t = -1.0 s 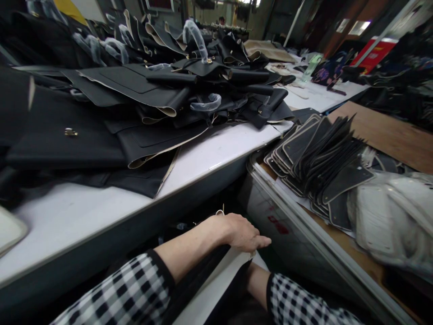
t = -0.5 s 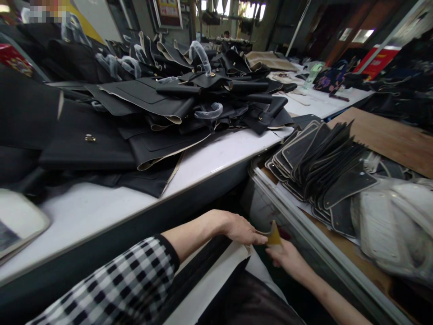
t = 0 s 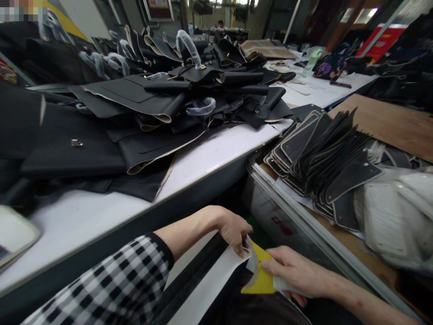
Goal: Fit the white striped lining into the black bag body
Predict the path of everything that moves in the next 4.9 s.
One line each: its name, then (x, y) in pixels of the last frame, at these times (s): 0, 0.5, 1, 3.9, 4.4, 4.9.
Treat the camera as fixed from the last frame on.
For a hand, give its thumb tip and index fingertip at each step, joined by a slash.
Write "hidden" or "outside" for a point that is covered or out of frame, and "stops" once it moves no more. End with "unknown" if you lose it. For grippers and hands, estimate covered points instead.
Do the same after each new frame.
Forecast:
black bag with white striped lining: (200, 284) (202, 281) (203, 277) hidden (177, 276) (189, 297)
yellow notched scraper tool: (262, 274) (262, 275) (257, 275) hidden hidden (235, 224)

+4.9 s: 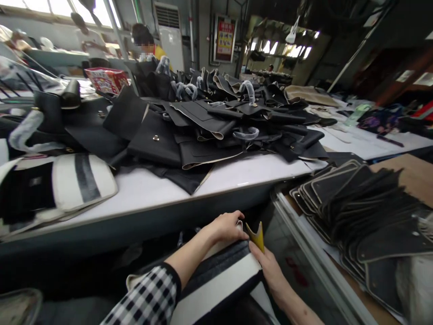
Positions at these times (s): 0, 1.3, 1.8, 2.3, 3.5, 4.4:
black bag with white striped lining: (206, 284) (225, 253) (226, 255) (223, 259) (229, 251) (213, 267)
yellow notched scraper tool: (256, 238) hidden hidden (242, 215) (250, 221) (251, 236)
left hand: (249, 240)/(245, 219) (237, 235)/(238, 217) (236, 238)/(238, 217) (237, 241)/(239, 219) (242, 227)/(242, 227) (239, 225)/(232, 238)

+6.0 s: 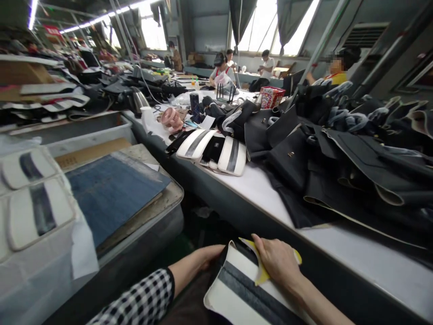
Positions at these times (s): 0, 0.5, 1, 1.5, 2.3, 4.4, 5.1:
yellow notched scraper tool: (267, 260) (239, 235) (239, 235) (241, 235) (247, 250) outside (206, 323)
right hand: (254, 236)/(260, 255) (224, 221)/(236, 233) (218, 229)/(231, 235) (219, 232)/(232, 237) (224, 239)/(236, 249) outside (196, 306)/(182, 305)

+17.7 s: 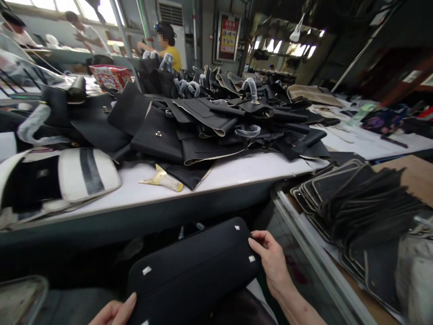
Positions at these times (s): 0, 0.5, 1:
right hand: (249, 238)/(252, 237) (248, 239)/(251, 225) (200, 276)/(194, 245)

